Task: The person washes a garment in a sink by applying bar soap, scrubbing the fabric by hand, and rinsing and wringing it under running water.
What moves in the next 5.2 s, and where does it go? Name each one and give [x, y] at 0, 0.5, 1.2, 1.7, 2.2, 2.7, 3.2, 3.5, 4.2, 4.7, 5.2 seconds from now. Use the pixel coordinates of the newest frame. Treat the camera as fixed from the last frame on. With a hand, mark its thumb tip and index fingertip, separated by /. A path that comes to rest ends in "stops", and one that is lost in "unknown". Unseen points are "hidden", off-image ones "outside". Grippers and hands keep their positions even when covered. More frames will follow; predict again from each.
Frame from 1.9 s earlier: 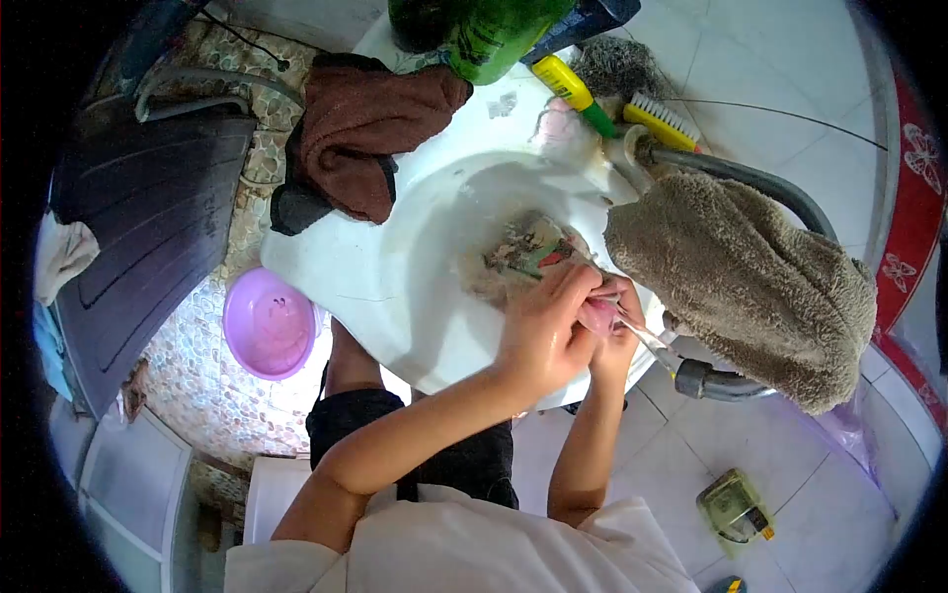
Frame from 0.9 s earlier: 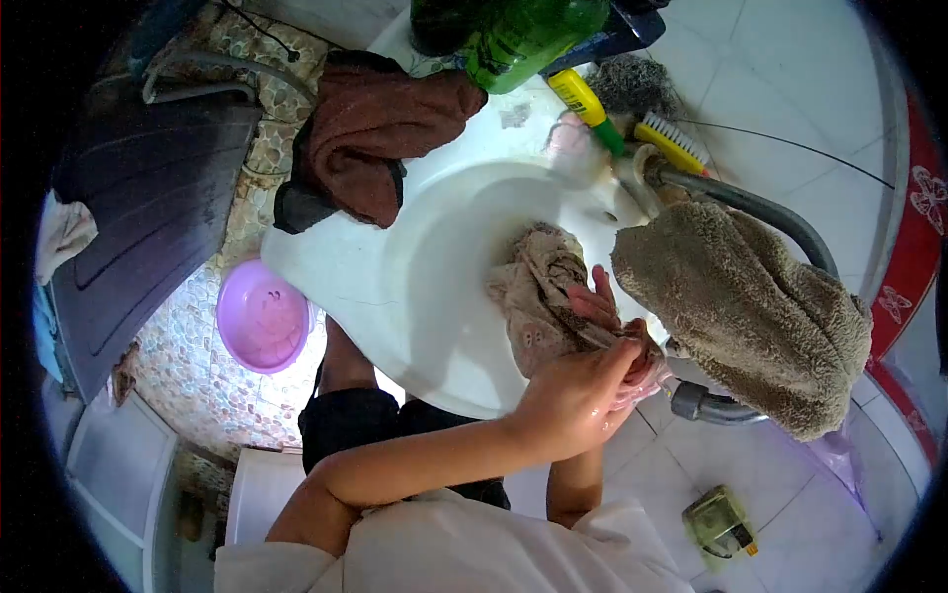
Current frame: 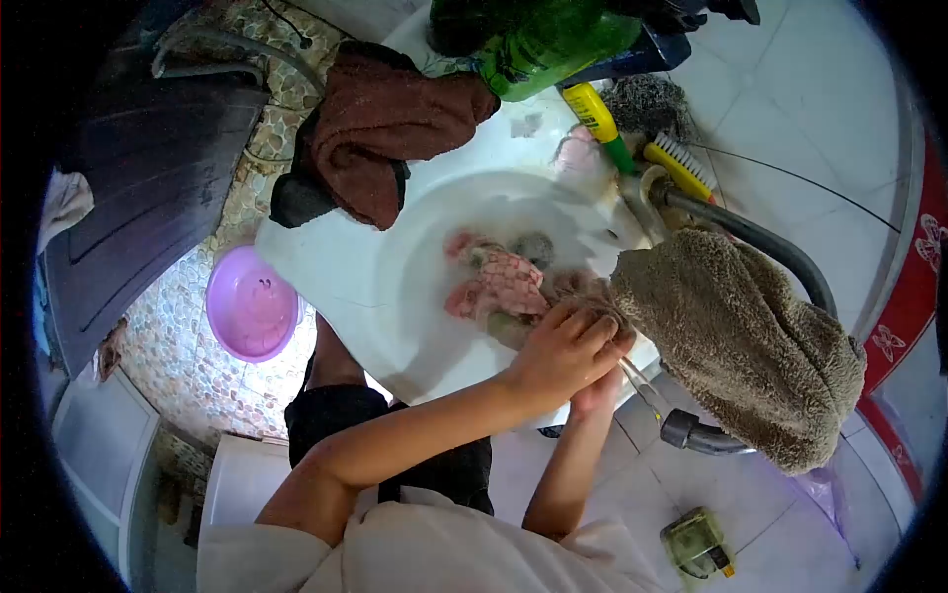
beige and pink patterned garment: [526, 294] [548, 294] [567, 311] [568, 308] [562, 301] [540, 322] [544, 306] [539, 319] [554, 289] [558, 323] [554, 278]
left hand: [602, 362]/[613, 347] [572, 380]/[598, 369] [531, 250]/[558, 261] [547, 286]/[553, 262] [587, 320]/[575, 285] [570, 419]/[602, 420] [522, 277]/[513, 257] [547, 244]/[558, 256] [589, 261]/[573, 243] [589, 283]/[558, 246] [582, 297]/[556, 221]
right hand: [620, 337]/[606, 317] [573, 300]/[543, 273] [604, 324]/[579, 299] [589, 326]/[569, 317] [587, 336]/[584, 275] [593, 282]/[525, 256] [596, 306]/[582, 280] [519, 355]/[530, 341] [492, 352]/[503, 343] [557, 360]/[570, 345] [595, 311]/[559, 284]

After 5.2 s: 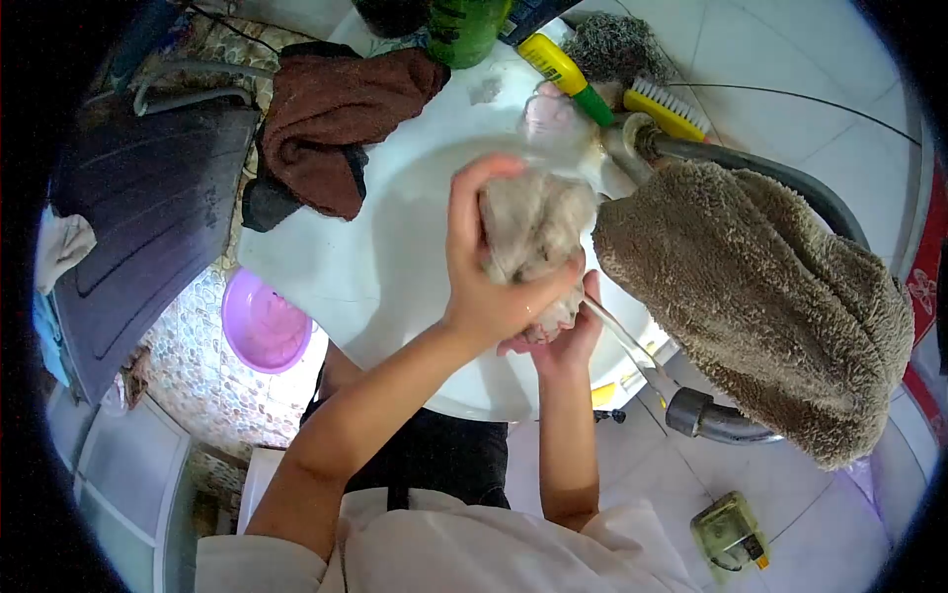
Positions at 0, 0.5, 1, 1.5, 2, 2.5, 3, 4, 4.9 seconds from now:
beige and pink patterned garment: [539, 245] [545, 301] [544, 245] [542, 285] [553, 286] [526, 266] [507, 266] [519, 311] [509, 311]
left hand: [564, 258]/[518, 173] [591, 392]/[559, 322] [518, 197]/[512, 179] [607, 262]/[596, 264] [620, 261]/[628, 233] [524, 156]/[555, 191] [437, 180]/[503, 177] [539, 413]/[548, 370] [464, 340]/[489, 292]
right hand: [597, 281]/[555, 255] [577, 256]/[518, 227] [559, 257]/[585, 239] [497, 348]/[499, 344] [521, 319]/[525, 317] [510, 359]/[511, 362] [607, 316]/[612, 291] [546, 278]/[487, 258] [608, 274]/[566, 237]

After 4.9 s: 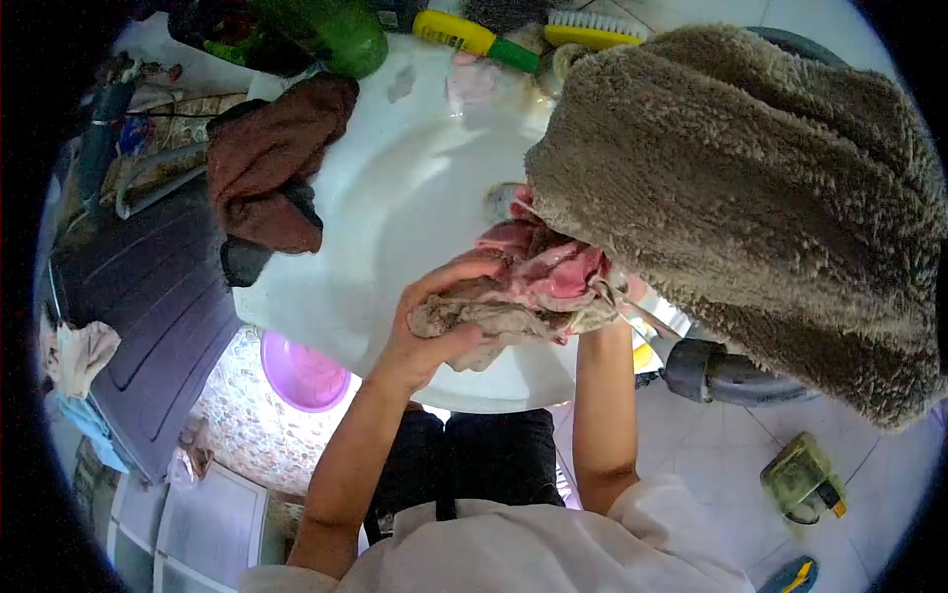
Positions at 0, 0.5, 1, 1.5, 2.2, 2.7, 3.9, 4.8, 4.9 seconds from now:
beige and pink patterned garment: [526, 289] [481, 274] [514, 312] [580, 308] [575, 345] [636, 264] [545, 253] [501, 245] [496, 248]
left hand: [473, 335]/[493, 273] [487, 365]/[471, 326] [428, 363]/[422, 336] [481, 228]/[513, 216] [570, 251]/[577, 248] [635, 264]/[630, 234] [493, 170]/[505, 173] [576, 207]/[563, 214] [583, 209]/[572, 214]
right hand: [628, 219]/[571, 191] [559, 270]/[469, 263] [535, 366]/[482, 287] [618, 333]/[603, 336] [608, 367]/[549, 340] [536, 235]/[541, 207] [594, 277]/[634, 266] [411, 300]/[415, 299] [399, 294]/[406, 293]

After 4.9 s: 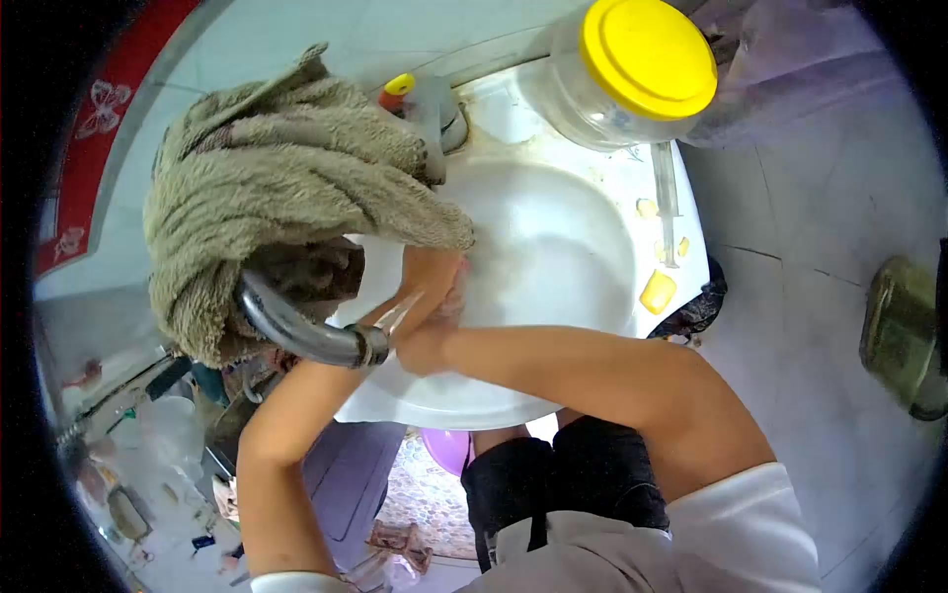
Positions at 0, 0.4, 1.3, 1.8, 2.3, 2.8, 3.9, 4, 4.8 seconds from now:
beige and pink patterned garment: [449, 299] [445, 301] [445, 299] [429, 305] [426, 305] [452, 299] [459, 266] [462, 271] [457, 297]
left hand: [468, 236]/[463, 246] [432, 243]/[433, 236] [439, 357]/[403, 286] [305, 342]/[344, 287] [324, 360]/[353, 299] [421, 337]/[385, 297] [389, 280]/[396, 258] [385, 274]/[416, 254] [477, 276]/[492, 273]
right hand: [424, 362]/[430, 359] [443, 401]/[448, 395] [504, 240]/[476, 245] [491, 239]/[462, 249] [473, 234]/[444, 248] [501, 269]/[485, 240] [455, 244]/[480, 232] [446, 261]/[474, 237] [389, 379]/[377, 365]

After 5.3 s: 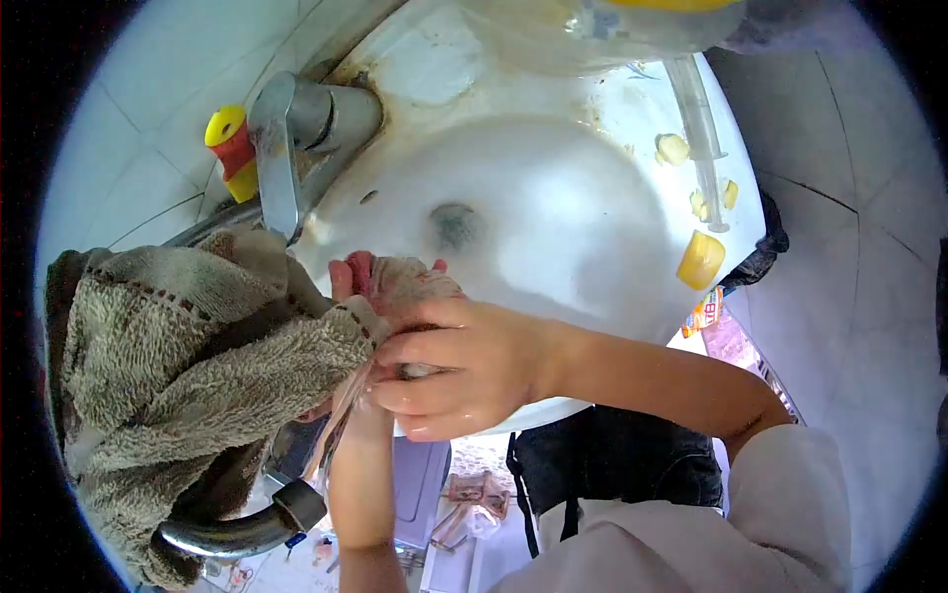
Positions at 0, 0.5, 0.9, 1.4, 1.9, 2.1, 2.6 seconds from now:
beige and pink patterned garment: [407, 304] [439, 319] [442, 364] [417, 299] [395, 320] [420, 325] [423, 326]
left hand: [358, 296]/[381, 266] [320, 410]/[320, 331] [447, 480]/[408, 435] [338, 394]/[324, 332] [291, 407]/[302, 322] [341, 321]/[384, 280] [455, 321]/[463, 319]
right hand: [415, 410]/[409, 402] [470, 323]/[481, 247] [431, 285]/[428, 272] [412, 286]/[438, 212] [414, 246]/[408, 241] [386, 343]/[403, 305] [423, 391]/[412, 388]

